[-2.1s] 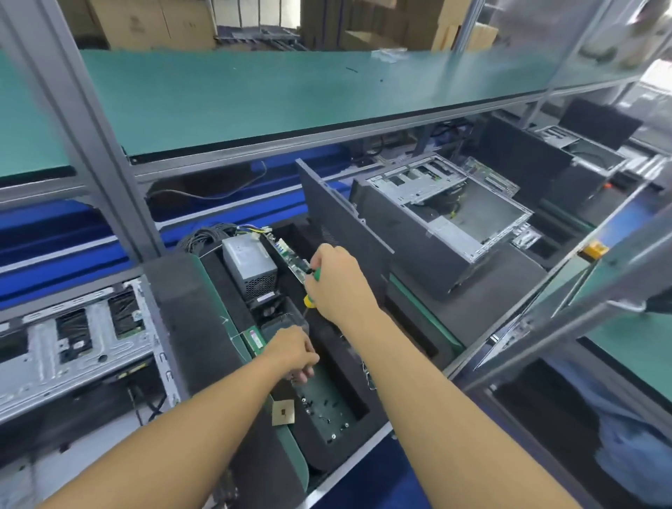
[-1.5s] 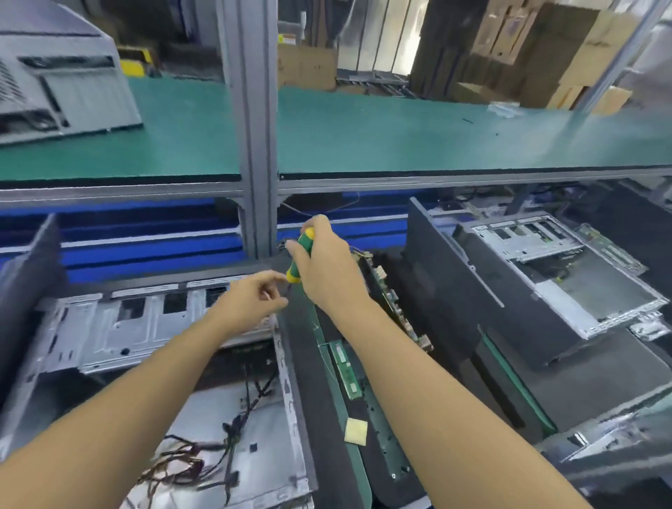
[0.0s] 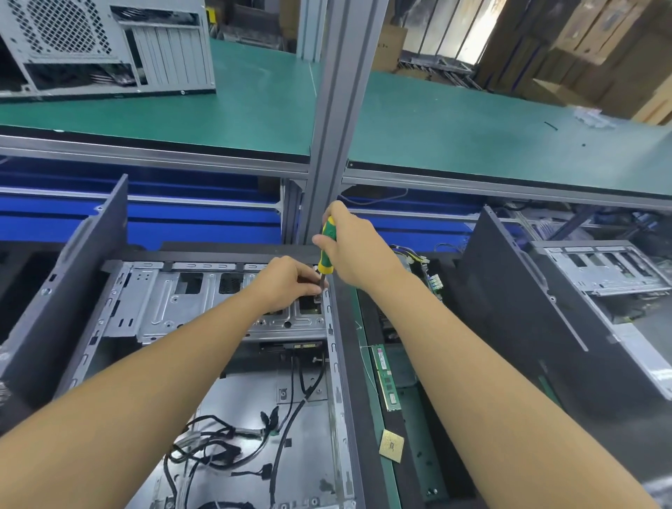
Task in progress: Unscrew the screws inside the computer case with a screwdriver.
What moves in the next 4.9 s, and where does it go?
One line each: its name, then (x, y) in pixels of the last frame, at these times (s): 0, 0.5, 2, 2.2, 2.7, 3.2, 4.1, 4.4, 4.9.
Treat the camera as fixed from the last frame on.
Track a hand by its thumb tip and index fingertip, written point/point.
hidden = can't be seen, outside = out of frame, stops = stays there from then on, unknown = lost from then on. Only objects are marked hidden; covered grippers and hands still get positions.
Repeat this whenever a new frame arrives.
left hand: (319, 289)/(325, 284) (308, 279)/(322, 275) (308, 272)/(290, 280) (289, 317)/(261, 355) (288, 325)/(293, 322) stops
right hand: (315, 233)/(326, 226) (315, 239)/(333, 237) (329, 238)/(321, 239) (327, 244)/(313, 259) (318, 241)/(319, 235) (328, 230)/(340, 222) (315, 219)/(332, 214) (307, 229)/(326, 220) (316, 228)/(325, 208)

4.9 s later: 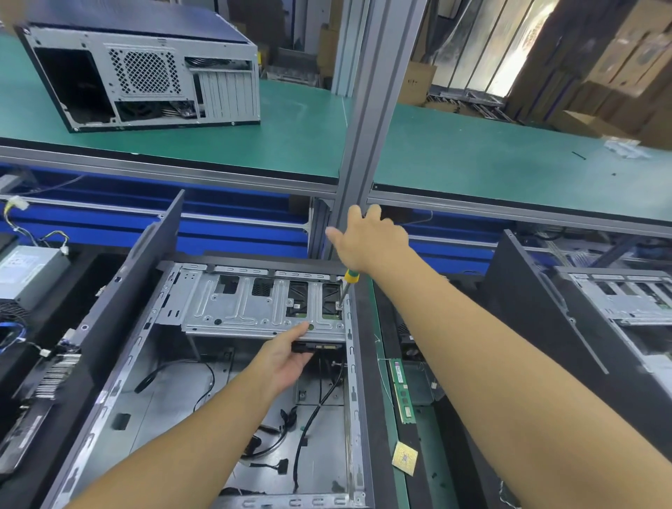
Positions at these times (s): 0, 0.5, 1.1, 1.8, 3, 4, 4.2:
left hand: (311, 325)/(316, 324) (312, 326)/(317, 324) (311, 326)/(317, 324) (312, 326)/(316, 325) (312, 327)/(318, 325) (307, 340)/(287, 362) (316, 330)/(296, 349)
right hand: (340, 239)/(350, 222) (346, 236)/(350, 225) (349, 250)/(338, 241) (353, 245)/(346, 234) (350, 242)/(358, 234) (354, 252)/(348, 244) (353, 248)/(347, 239)

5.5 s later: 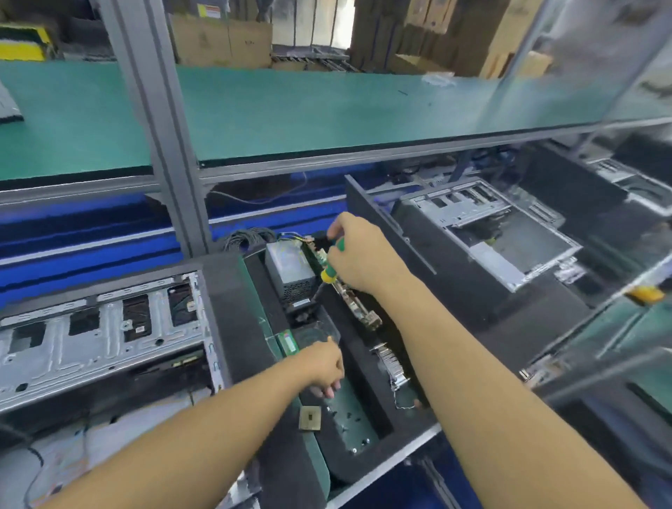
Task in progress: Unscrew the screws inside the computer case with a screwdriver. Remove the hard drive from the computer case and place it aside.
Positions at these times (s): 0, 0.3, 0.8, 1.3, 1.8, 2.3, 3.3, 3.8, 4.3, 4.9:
green and yellow screwdriver: (329, 274) (353, 291) (219, 236) (245, 322) (272, 348) (270, 350) (146, 385) (282, 257) (363, 293) hidden
hard drive: (173, 364) (173, 364) (164, 365) (154, 366) (167, 367) (163, 407) (94, 336) (240, 283) (336, 315) (343, 367)
left hand: (334, 373)/(337, 380) (338, 358)/(340, 366) (203, 341)/(215, 346) (139, 373)/(147, 369) (155, 368)/(162, 353) (143, 426)/(154, 393) (103, 291)/(121, 328) (259, 332)/(221, 240) (330, 353)/(312, 286) (290, 347)/(291, 343)
right hand: (337, 246)/(333, 238) (361, 263)/(353, 253) (196, 222)/(205, 220) (164, 336)/(159, 339) (173, 350)/(191, 324) (182, 344)/(196, 333) (99, 354)/(114, 337) (240, 263)/(258, 255) (349, 301)/(358, 294) (355, 353)/(362, 352)

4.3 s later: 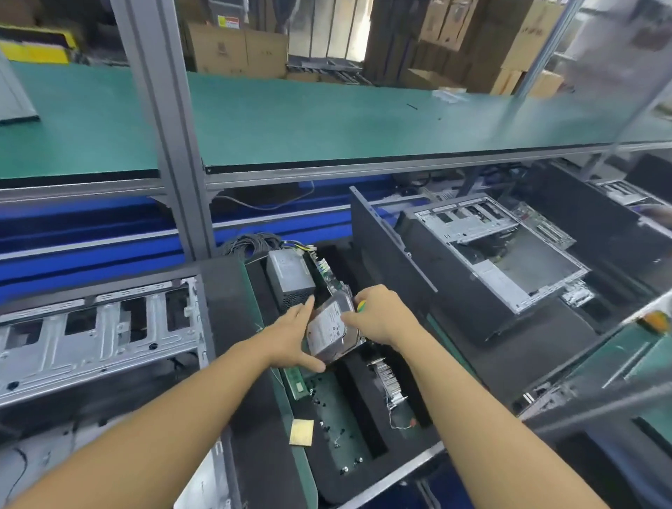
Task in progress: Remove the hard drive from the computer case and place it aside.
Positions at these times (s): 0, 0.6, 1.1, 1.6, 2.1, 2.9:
green and yellow screwdriver: (360, 307) hidden hidden hidden (257, 301) hidden
hard drive: (332, 329) (338, 381) (336, 389) (333, 395) stops
left hand: (324, 367)/(311, 297) (284, 358)/(287, 354) (291, 363)/(293, 358) (284, 358)/(286, 352) (256, 333)/(262, 308) (137, 388)/(149, 384)
right hand: (345, 315)/(356, 307) (351, 368)/(357, 367) (350, 376)/(361, 367) (336, 364)/(342, 352) (248, 320)/(241, 292) (267, 420)/(256, 427)

